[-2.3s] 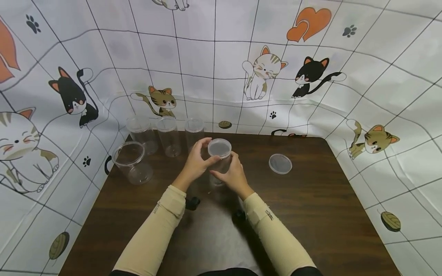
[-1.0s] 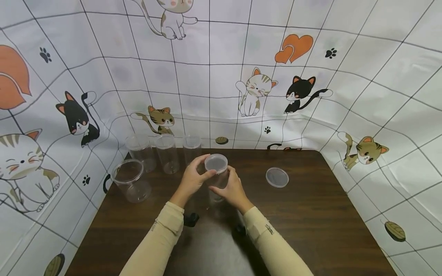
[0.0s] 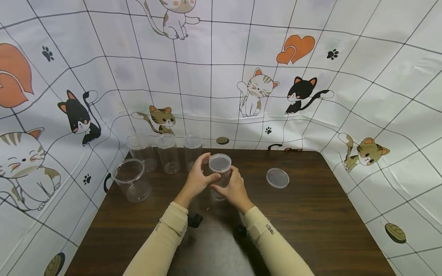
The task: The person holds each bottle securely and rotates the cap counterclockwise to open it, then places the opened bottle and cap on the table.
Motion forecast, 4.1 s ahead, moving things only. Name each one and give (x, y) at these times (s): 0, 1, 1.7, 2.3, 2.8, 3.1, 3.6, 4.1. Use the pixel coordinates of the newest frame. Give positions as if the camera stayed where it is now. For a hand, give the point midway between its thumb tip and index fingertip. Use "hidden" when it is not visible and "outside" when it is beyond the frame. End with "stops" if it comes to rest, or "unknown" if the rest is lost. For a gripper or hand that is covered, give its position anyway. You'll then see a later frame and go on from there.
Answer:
clear plastic bottle: (219, 182) (217, 183) (215, 190) (217, 184) (216, 184) (217, 183) (228, 176) (240, 163)
small translucent round cap: (220, 163) (220, 165) (214, 170) (220, 165) (216, 162) (206, 159) (191, 167) (175, 189)
left hand: (214, 162) (216, 166) (213, 169) (218, 166) (216, 162) (206, 159) (194, 165) (177, 187)
right hand: (217, 176) (217, 179) (213, 183) (217, 178) (214, 179) (215, 178) (226, 172) (239, 159)

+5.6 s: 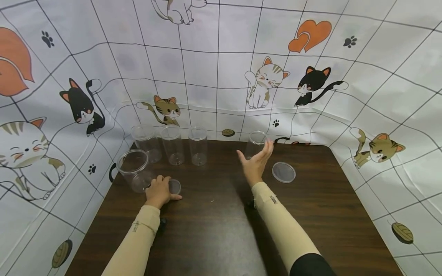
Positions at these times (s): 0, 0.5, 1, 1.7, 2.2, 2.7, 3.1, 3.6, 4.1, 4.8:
clear plastic bottle: (198, 146) (198, 146) (197, 147) (210, 151) (223, 163) (226, 174) (226, 177) stops
small translucent round cap: (198, 133) (198, 133) (197, 134) (210, 138) (223, 147) (225, 155) stops
left hand: (174, 187) (172, 188) (172, 187) (173, 187) (183, 172) (221, 155) (227, 157) (228, 157) (220, 155) (220, 156)
right hand: (248, 145) (212, 142) (202, 143) (210, 147) (222, 157) (223, 164) (223, 168) (221, 166) stops

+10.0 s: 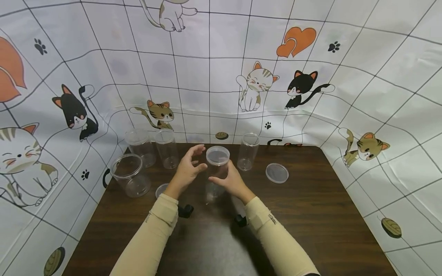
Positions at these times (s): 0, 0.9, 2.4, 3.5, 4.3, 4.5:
small translucent round cap: (218, 155) (217, 157) (216, 156) (213, 160) (213, 159) (211, 163)
left hand: (203, 154) (213, 160) (212, 158) (210, 160) (205, 158) (204, 159)

